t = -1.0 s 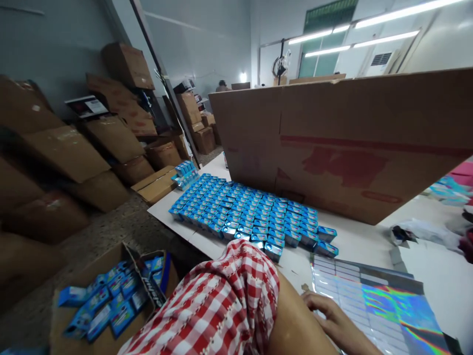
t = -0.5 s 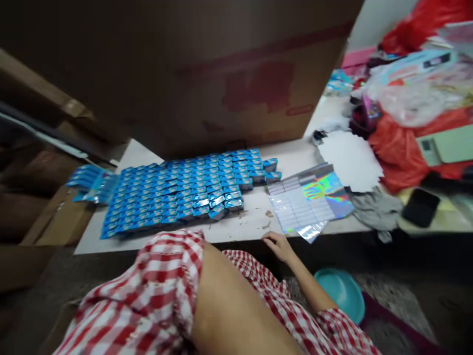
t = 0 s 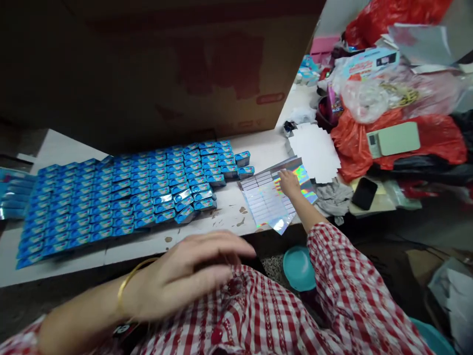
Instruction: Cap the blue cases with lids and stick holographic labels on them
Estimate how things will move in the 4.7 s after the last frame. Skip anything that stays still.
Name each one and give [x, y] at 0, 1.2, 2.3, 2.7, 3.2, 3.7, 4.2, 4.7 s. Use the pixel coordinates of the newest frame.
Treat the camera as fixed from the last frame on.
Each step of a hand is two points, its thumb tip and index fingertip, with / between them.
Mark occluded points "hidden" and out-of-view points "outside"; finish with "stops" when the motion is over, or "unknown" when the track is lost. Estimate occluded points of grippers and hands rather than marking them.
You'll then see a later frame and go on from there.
holographic label sheet: [276, 194] [242, 178] [224, 225] [177, 229] [94, 236] [86, 232] [57, 225] [64, 227]
left hand: [213, 272]/[225, 254] [218, 192]/[213, 183] [199, 232]/[205, 233] [129, 237]/[128, 239] [28, 244]/[34, 235] [31, 233]/[32, 236] outside/[2, 224] outside/[5, 219]
right hand: [281, 181]/[278, 175] [282, 175]/[281, 161] [252, 207]/[252, 210] [204, 194]/[207, 195] [112, 202]/[124, 202] [82, 213]/[72, 212] [37, 210]/[29, 203] [40, 209]/[42, 207]

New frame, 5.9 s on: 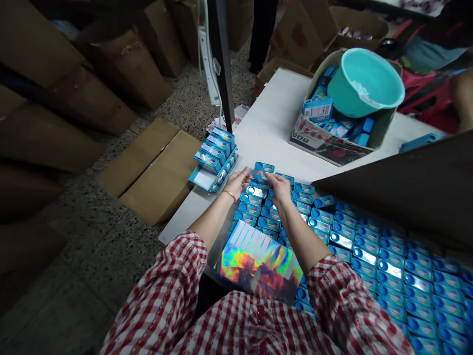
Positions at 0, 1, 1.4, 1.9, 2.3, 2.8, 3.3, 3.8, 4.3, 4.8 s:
small holographic label: [257, 175] [261, 166] [267, 167] stops
small holographic label: hidden hidden hidden hidden hidden [282, 247] [265, 202] [258, 177] [258, 174] [259, 173]
left hand: [251, 168]/[249, 175] [258, 164]/[253, 166] [242, 171]/[243, 170] [264, 238]/[263, 229] [266, 235]/[261, 230] [265, 234]/[264, 229] [260, 200]/[256, 200] [245, 169]/[249, 178] [251, 170]/[252, 172] [255, 172]/[254, 173]
right hand: [266, 172]/[266, 176] [268, 166]/[268, 169] [278, 174]/[271, 166] [271, 241]/[271, 230] [276, 248]/[270, 237] [290, 244]/[290, 247] [274, 201]/[275, 203] [266, 177]/[266, 179] [267, 173]/[265, 177] [269, 175]/[266, 174]

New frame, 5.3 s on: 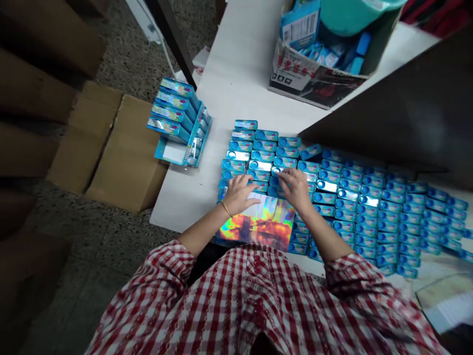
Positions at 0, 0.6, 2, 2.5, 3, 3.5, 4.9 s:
small holographic label: hidden [267, 205] [236, 143] [241, 145] [241, 145] [241, 145] hidden
small holographic label: hidden hidden hidden hidden hidden [273, 197] [234, 155]
left hand: [259, 199]/[258, 188] [263, 204]/[260, 196] [230, 145]/[228, 138] [241, 169]/[243, 164] [265, 203]/[262, 196] [260, 190]/[264, 191] [218, 159]/[226, 154]
right hand: [279, 177]/[273, 172] [272, 212]/[268, 210] [245, 141]/[244, 141] [273, 163]/[266, 154] [275, 209]/[269, 200] [283, 194]/[282, 197] [247, 161]/[239, 154]

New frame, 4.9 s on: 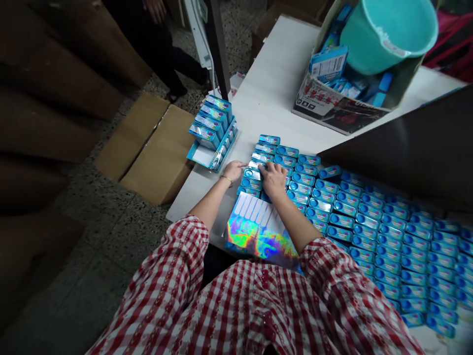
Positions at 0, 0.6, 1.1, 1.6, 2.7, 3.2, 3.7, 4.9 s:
left hand: [238, 167]/[247, 164] [282, 221]/[281, 209] [282, 219]/[280, 206] [283, 219]/[282, 205] [240, 174]/[236, 166] [244, 171]/[240, 164] [239, 175]/[239, 163] [241, 172]/[246, 174]
right hand: [267, 173]/[259, 165] [290, 222]/[286, 211] [292, 223]/[288, 214] [292, 220]/[288, 216] [254, 175]/[255, 178] [259, 173]/[260, 172] [265, 185]/[258, 176] [268, 186]/[258, 177]

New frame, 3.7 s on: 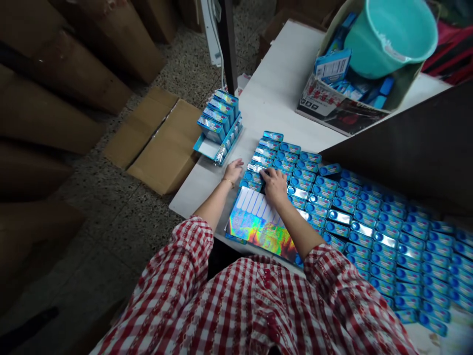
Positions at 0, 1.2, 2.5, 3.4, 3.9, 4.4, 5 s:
left hand: [242, 169]/[242, 158] [244, 166]/[249, 169] [274, 218]/[275, 201] [277, 218]/[274, 199] stops
right hand: [267, 179]/[260, 170] [269, 181]/[261, 171] [300, 213]/[299, 203] [304, 216]/[301, 212] [306, 221]/[303, 219] stops

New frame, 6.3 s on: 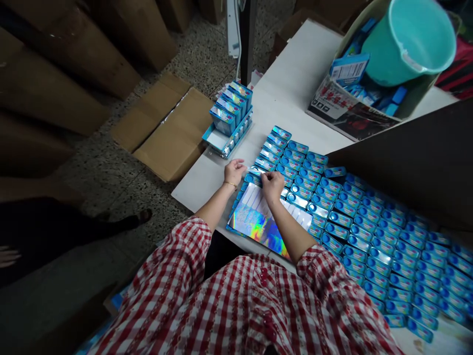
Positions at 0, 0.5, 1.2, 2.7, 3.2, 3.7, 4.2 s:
holographic label sheet: [268, 220] [268, 220] [270, 221] [303, 221] [308, 241] [309, 254] [313, 263]
left hand: [247, 167]/[243, 161] [250, 167]/[246, 163] [245, 206]/[242, 204] [271, 228]/[275, 217] [295, 266]/[294, 231] [286, 247]/[292, 239] [287, 251]/[294, 246]
right hand: [264, 172]/[262, 176] [265, 170]/[264, 174] [301, 232]/[304, 225] [342, 253]/[364, 233] [302, 233]/[288, 221] [372, 268]/[365, 229] [388, 295]/[393, 255]

